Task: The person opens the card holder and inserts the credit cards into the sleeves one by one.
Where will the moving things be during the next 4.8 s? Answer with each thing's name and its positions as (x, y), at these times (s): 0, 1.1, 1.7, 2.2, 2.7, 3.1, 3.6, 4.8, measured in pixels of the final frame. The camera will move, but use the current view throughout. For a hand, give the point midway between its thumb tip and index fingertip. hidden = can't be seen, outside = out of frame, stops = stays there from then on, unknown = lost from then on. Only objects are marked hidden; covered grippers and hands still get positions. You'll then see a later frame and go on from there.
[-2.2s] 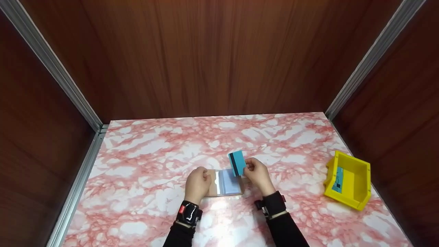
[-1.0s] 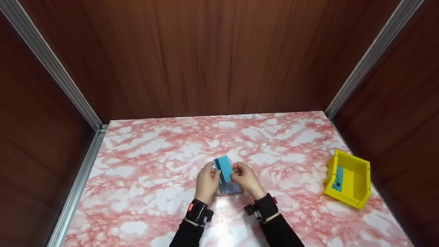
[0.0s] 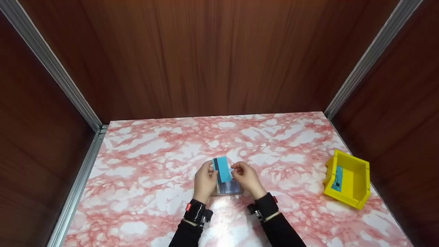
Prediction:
teal credit card: (222, 169) (218, 177) stops
left hand: (218, 164) (216, 169) (215, 172) (215, 175) stops
right hand: (236, 168) (241, 175) stops

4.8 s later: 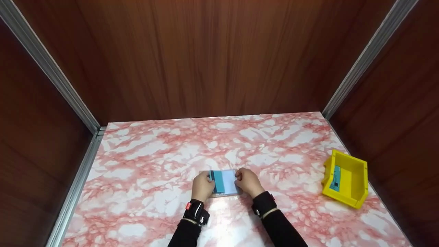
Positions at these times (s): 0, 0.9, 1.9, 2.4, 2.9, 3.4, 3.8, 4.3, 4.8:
teal credit card: (217, 181) (217, 183) (218, 183) (222, 183) (225, 182) stops
left hand: (216, 177) (215, 181) (216, 179) (220, 178) (223, 178) (225, 178) (225, 178) (226, 179) (220, 178)

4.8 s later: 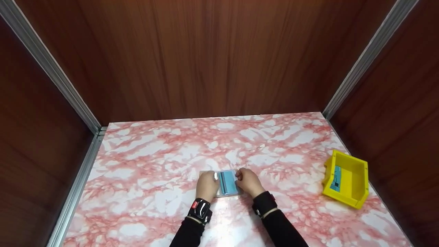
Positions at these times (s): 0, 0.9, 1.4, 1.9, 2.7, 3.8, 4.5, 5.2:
teal credit card: (228, 183) (228, 183) (228, 183) (228, 183) (228, 183) (229, 183) (225, 181) (219, 182)
left hand: (220, 178) (206, 175) stops
right hand: (241, 177) (241, 177) (241, 177) (240, 174) (237, 167) (235, 167) (228, 163) (219, 165)

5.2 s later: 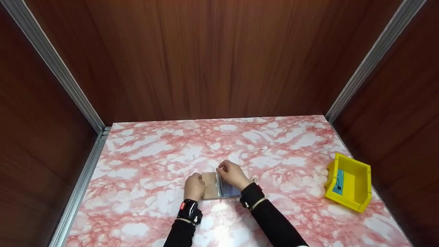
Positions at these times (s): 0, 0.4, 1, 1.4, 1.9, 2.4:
right hand: (222, 166) (221, 168) (221, 170) (223, 169) (245, 161) (276, 157)

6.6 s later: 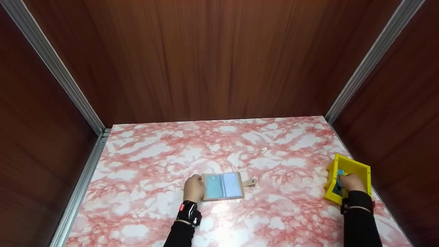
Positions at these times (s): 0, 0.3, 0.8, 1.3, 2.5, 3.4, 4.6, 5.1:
teal credit card: (340, 180) (340, 178) (340, 176) (340, 175) (351, 173) (348, 158) (294, 157) (276, 157)
right hand: (345, 176) (346, 175) (344, 177) (345, 179) (362, 176) (359, 162) (304, 158) (287, 159)

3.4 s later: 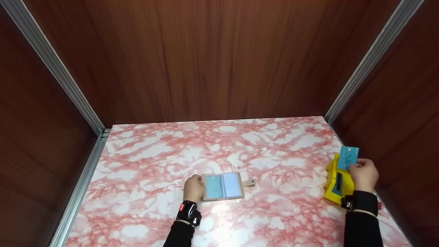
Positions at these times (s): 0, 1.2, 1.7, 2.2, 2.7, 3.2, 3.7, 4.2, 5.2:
teal credit card: (348, 158) (294, 157) (276, 157) (256, 163) (242, 171) (233, 177) (228, 182) stops
right hand: (359, 162) (303, 158) (287, 159) (267, 163) (253, 171) (245, 177) (240, 181) stops

